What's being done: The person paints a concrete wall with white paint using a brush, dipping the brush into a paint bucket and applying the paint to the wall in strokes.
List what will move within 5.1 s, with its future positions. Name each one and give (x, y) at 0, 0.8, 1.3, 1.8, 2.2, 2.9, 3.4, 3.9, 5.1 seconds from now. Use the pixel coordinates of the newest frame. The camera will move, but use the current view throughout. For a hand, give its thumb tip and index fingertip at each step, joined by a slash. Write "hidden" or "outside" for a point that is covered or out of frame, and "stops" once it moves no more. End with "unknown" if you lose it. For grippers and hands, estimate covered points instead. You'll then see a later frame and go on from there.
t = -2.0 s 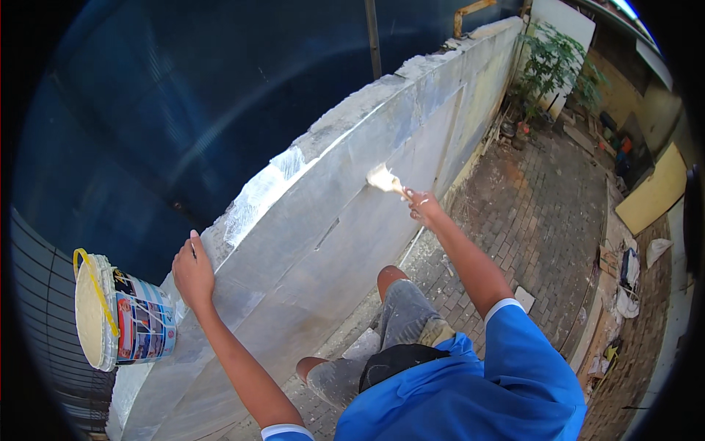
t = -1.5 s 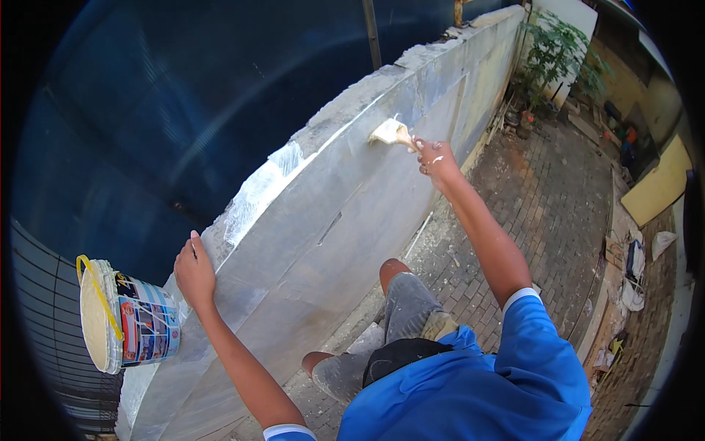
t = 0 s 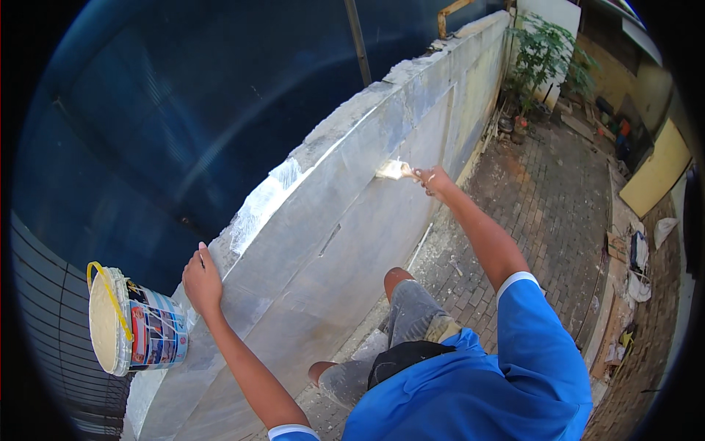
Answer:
wooden-handled paintbrush: (402, 170) (403, 183) (384, 91) (427, 246) (374, 231) (273, 203) (359, 199) (401, 144) (395, 148)
right hand: (411, 166)/(415, 177) (411, 179)/(413, 189) (401, 95)/(398, 109) (435, 253)/(431, 258) (397, 242)/(394, 233) (300, 201)/(297, 191) (384, 210)/(377, 214) (411, 142)/(417, 148) (401, 138)/(404, 148)

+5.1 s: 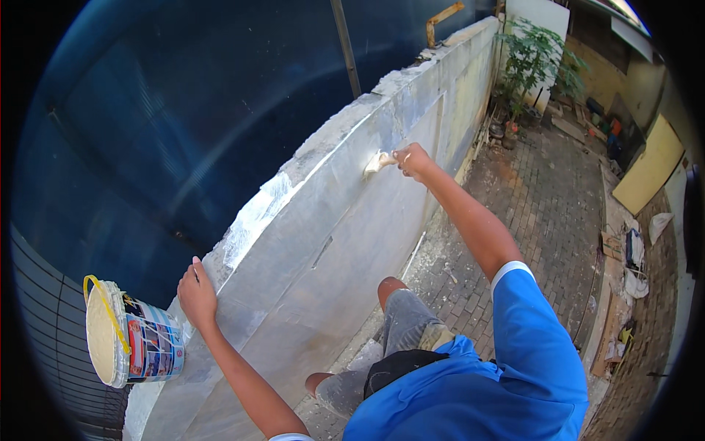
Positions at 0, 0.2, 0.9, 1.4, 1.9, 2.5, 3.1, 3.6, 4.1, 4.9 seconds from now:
wooden-handled paintbrush: (384, 160) (393, 159) (376, 183) (376, 183) (388, 191) (402, 149) (397, 122) (384, 110) (379, 111) (372, 146)
right hand: (390, 150)/(393, 160) (397, 152)/(403, 161) (385, 172)/(387, 180) (384, 174)/(389, 182) (401, 184)/(401, 194) (406, 137)/(410, 148) (416, 120)/(415, 130) (400, 102)/(402, 112) (389, 96)/(392, 107) (379, 166)/(380, 157)

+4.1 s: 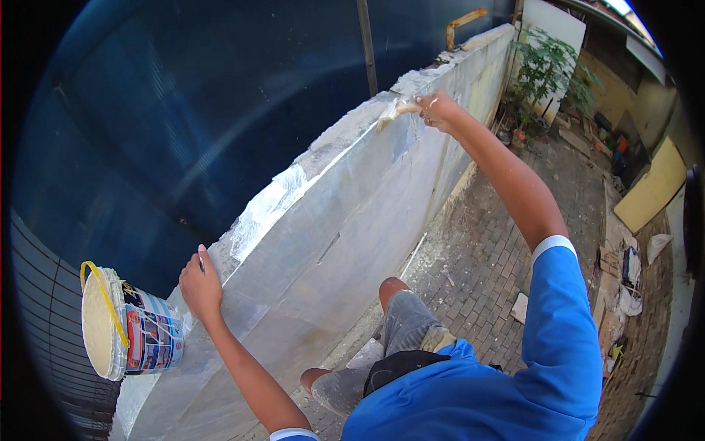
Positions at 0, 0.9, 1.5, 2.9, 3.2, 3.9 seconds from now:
wooden-handled paintbrush: (400, 109) (390, 144) (382, 188) (392, 208) (374, 169) (370, 225)
right hand: (411, 96)/(413, 107) (395, 164)/(397, 155) (398, 207)/(397, 194) (404, 213)/(404, 226) (393, 177)/(394, 195) (384, 232)/(385, 247)

